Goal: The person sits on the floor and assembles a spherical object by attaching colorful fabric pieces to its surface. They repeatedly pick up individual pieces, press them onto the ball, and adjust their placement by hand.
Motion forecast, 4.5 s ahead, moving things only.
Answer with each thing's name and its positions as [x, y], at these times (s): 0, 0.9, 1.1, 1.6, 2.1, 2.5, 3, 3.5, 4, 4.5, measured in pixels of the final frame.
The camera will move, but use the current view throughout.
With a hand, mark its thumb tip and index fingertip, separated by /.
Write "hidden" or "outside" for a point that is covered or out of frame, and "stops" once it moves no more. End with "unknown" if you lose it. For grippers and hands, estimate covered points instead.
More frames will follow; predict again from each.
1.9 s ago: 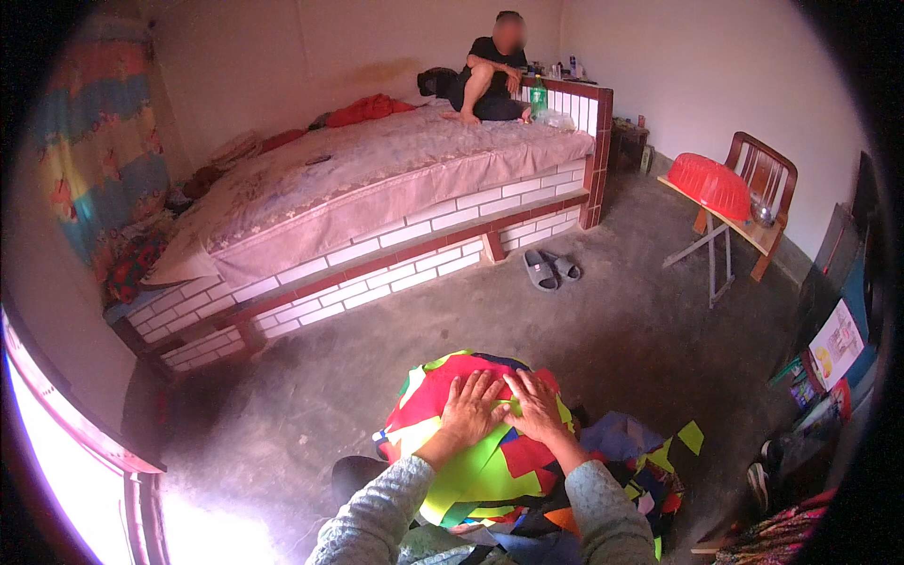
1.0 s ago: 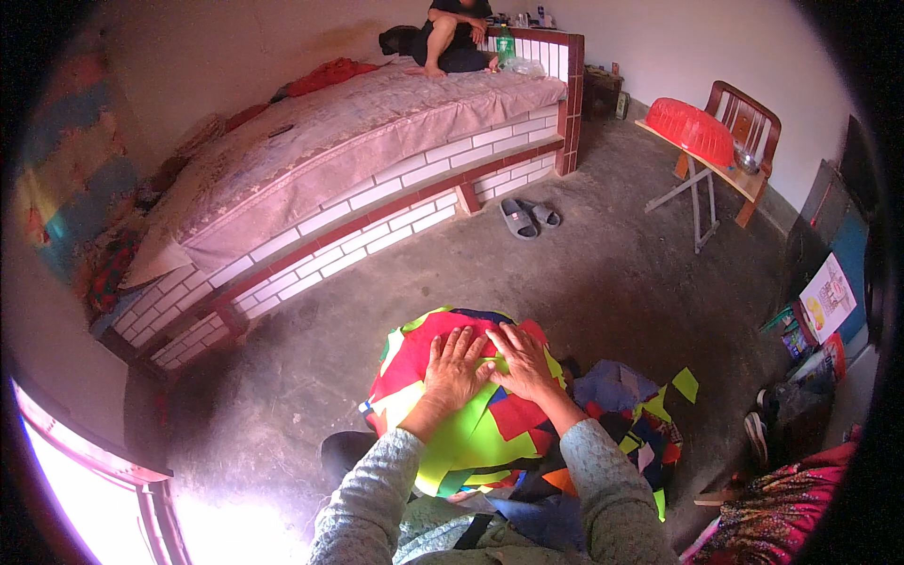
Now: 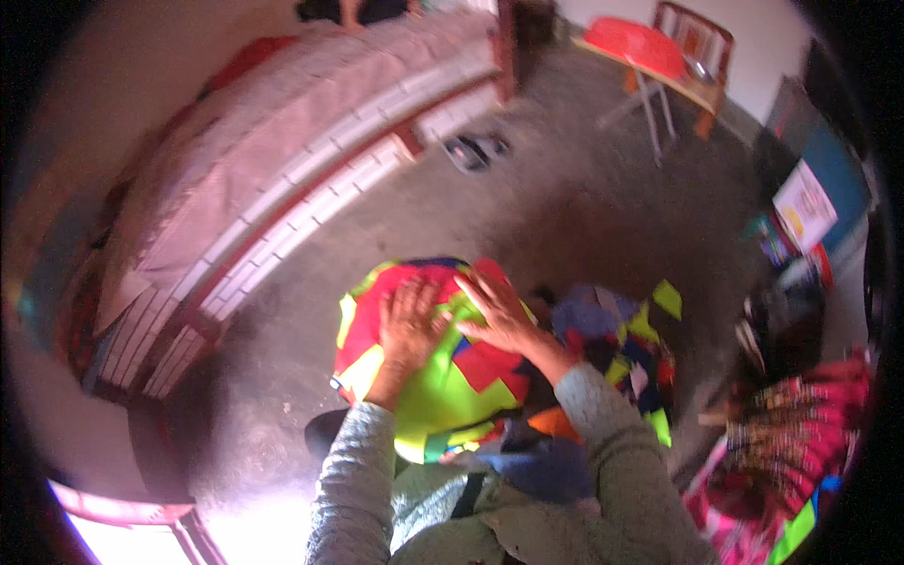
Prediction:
bunch of colorful fabric scraps: [614, 364] [614, 364] [614, 364] [603, 342] [618, 357] [635, 369] [613, 359] stops
right hand: [459, 327]/[461, 276] [589, 442]/[590, 439] [584, 429]/[592, 423] [581, 365]/[586, 372] [626, 382]/[632, 378] [674, 386]/[678, 382] [598, 406]/[605, 391] [618, 387]/[632, 358] [608, 409]/[614, 395] [612, 390]/[615, 375]

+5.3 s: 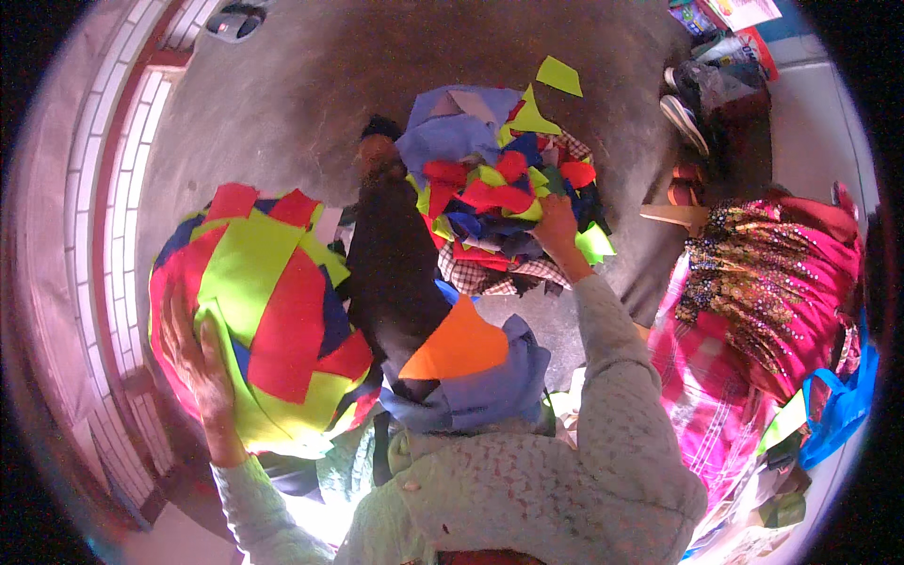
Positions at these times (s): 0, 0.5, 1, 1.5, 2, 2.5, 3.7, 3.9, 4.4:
bunch of colorful fabric scraps: [508, 201] [560, 170] [592, 168] [568, 277] [463, 290] [427, 332] [440, 319] [443, 304] [449, 300]
red fabric piece: hidden [546, 137] [551, 117] [467, 252] [425, 337] [391, 391] [392, 385] [383, 408] [311, 493]
neon green fabric piece: hidden hidden [622, 83] [667, 95] [433, 250] [401, 294] [420, 280] [417, 265] [432, 276]
dark navy fabric piece: hidden hidden hidden [639, 315] [499, 321] [459, 354] [464, 339] [467, 324] [468, 314]
left hand: [206, 316]/[177, 285] [211, 302]/[179, 274] [210, 296]/[167, 274] [163, 346]/[139, 315] [323, 444]/[322, 408] [384, 405]/[355, 383] [381, 424]/[355, 400] [387, 410]/[362, 413] [285, 492]/[276, 466]
right hand: [526, 222]/[535, 201] [578, 199]/[585, 171] [637, 179]/[619, 141] [663, 281]/[582, 210] [494, 254]/[466, 245] [465, 333]/[441, 301] [485, 295]/[452, 285] [477, 283]/[446, 278] [480, 276]/[452, 272]

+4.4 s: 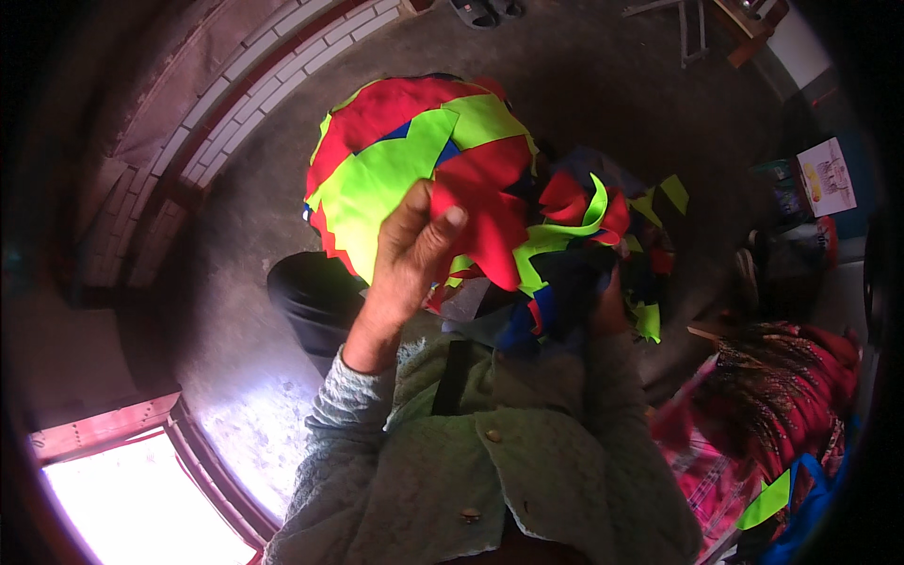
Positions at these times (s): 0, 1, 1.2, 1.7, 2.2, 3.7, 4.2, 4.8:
red fabric piece: [483, 226] [394, 144] [389, 146] [407, 141] [391, 136] [376, 148] stops
neon green fabric piece: [565, 233] [544, 234] [545, 235] [547, 234] [544, 226] [494, 197] [409, 63] [466, 136]
neon green fabric piece: [530, 268] [512, 272] [511, 271] [513, 273] [504, 266] [520, 256] [525, 229] [525, 237]
left hand: [461, 210]/[468, 193] [353, 149]/[344, 125] [343, 150]/[335, 132] [416, 151]/[410, 133] [442, 155]/[423, 119] [455, 197]/[459, 181] [371, 36]/[374, 35] [510, 189]/[506, 144]

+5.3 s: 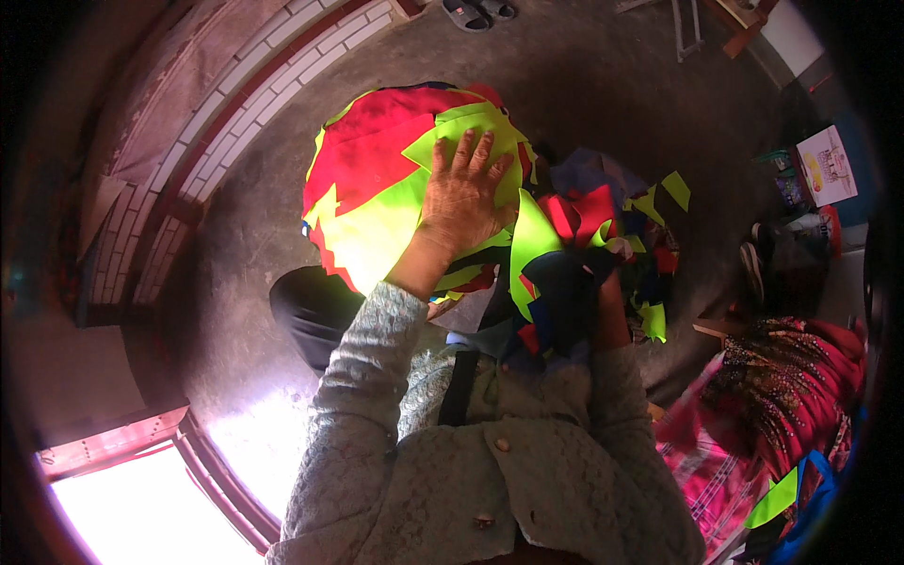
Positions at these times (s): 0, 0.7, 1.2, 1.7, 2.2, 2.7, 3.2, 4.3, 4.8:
neon green fabric piece: [530, 243] [535, 239] [481, 249] [370, 184] [400, 185] [425, 216] [423, 216] [443, 221] [445, 214]
left hand: [509, 201]/[509, 153] [521, 244]/[510, 218] [472, 226]/[483, 212] [317, 190]/[339, 160] [420, 217]/[410, 189] [457, 275]/[454, 244] [457, 273]/[453, 245] [430, 206]/[419, 184] [428, 190]/[416, 162]

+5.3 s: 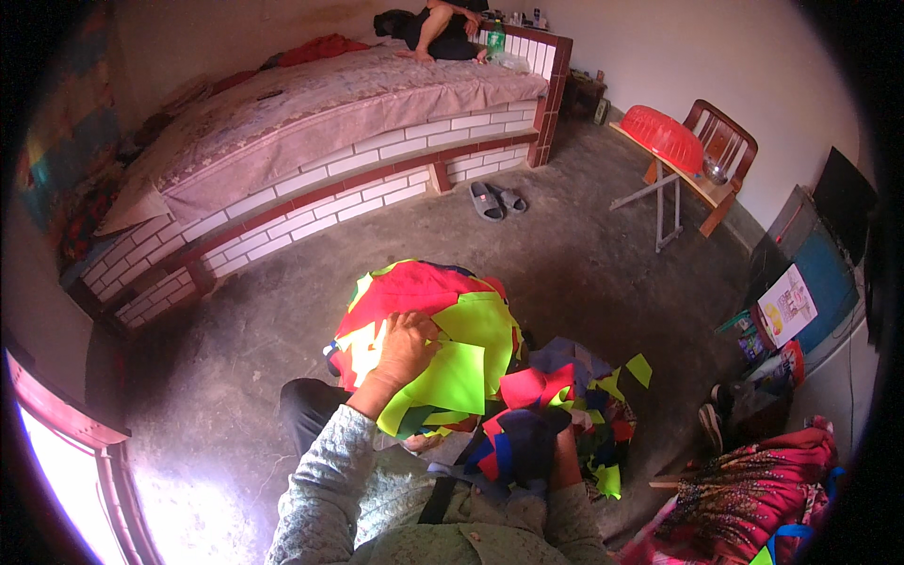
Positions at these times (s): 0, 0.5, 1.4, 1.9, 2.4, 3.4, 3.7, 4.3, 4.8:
bunch of colorful fabric scraps: [530, 427] [530, 426] [533, 428] [527, 429] [524, 422] [505, 425] [503, 427] [509, 430] [510, 430]
neon green fabric piece: [446, 373] [437, 258] [441, 361] [444, 367] [448, 370] stops
dark navy fabric piece: [533, 438] [538, 437] [540, 438] [536, 441] [525, 436] [504, 443] [503, 444] [509, 444] [514, 447]
left hand: [437, 347]/[431, 338] [414, 284]/[412, 276] [438, 426]/[444, 391] [438, 424]/[435, 405] [446, 420]/[440, 405] [454, 393]/[450, 364] [450, 394]/[446, 365] [455, 397]/[453, 366] [457, 395]/[454, 365]
right hand: [551, 405]/[541, 405] [561, 410]/[550, 409] [562, 413]/[542, 410] [557, 415]/[544, 415] [540, 398]/[528, 398] [531, 405]/[521, 403] stops

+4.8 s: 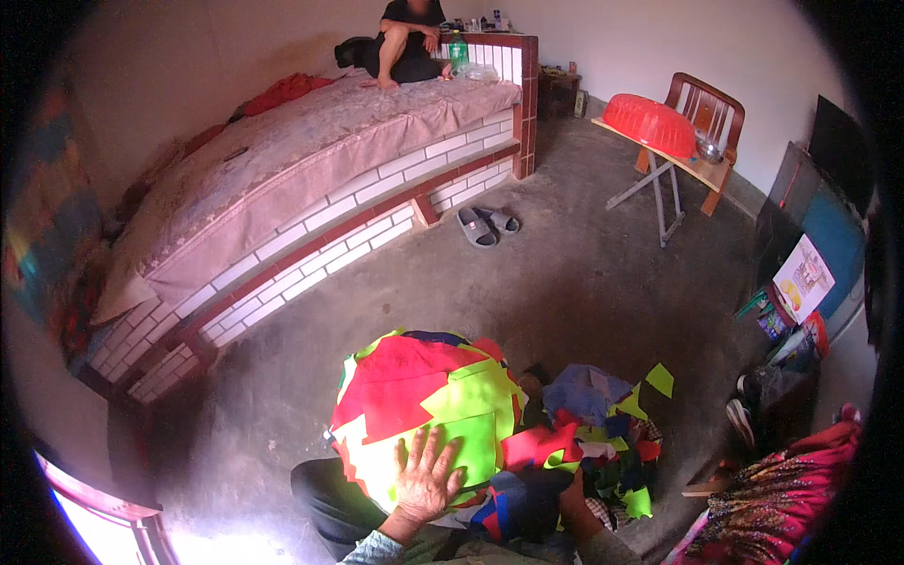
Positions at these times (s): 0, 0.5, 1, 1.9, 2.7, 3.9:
bunch of colorful fabric scraps: [528, 483] [533, 483] [540, 484] [549, 484] [543, 484] [540, 484]
neon green fabric piece: [455, 445] [456, 449] [459, 446] [476, 424] stops
dark navy fabric piece: [534, 499] [537, 498] [542, 492] [544, 501] [475, 481] [431, 447]
left hand: [463, 472]/[456, 443] [465, 473]/[459, 442] [452, 471]/[441, 443] [523, 494]/[532, 477] [450, 445]/[462, 436] [381, 444]/[371, 430]
right hand: [545, 460]/[538, 457] [546, 460]/[540, 456] [563, 462]/[559, 452] [560, 462]/[553, 452] [559, 471]/[563, 453] [562, 470]/[563, 450]

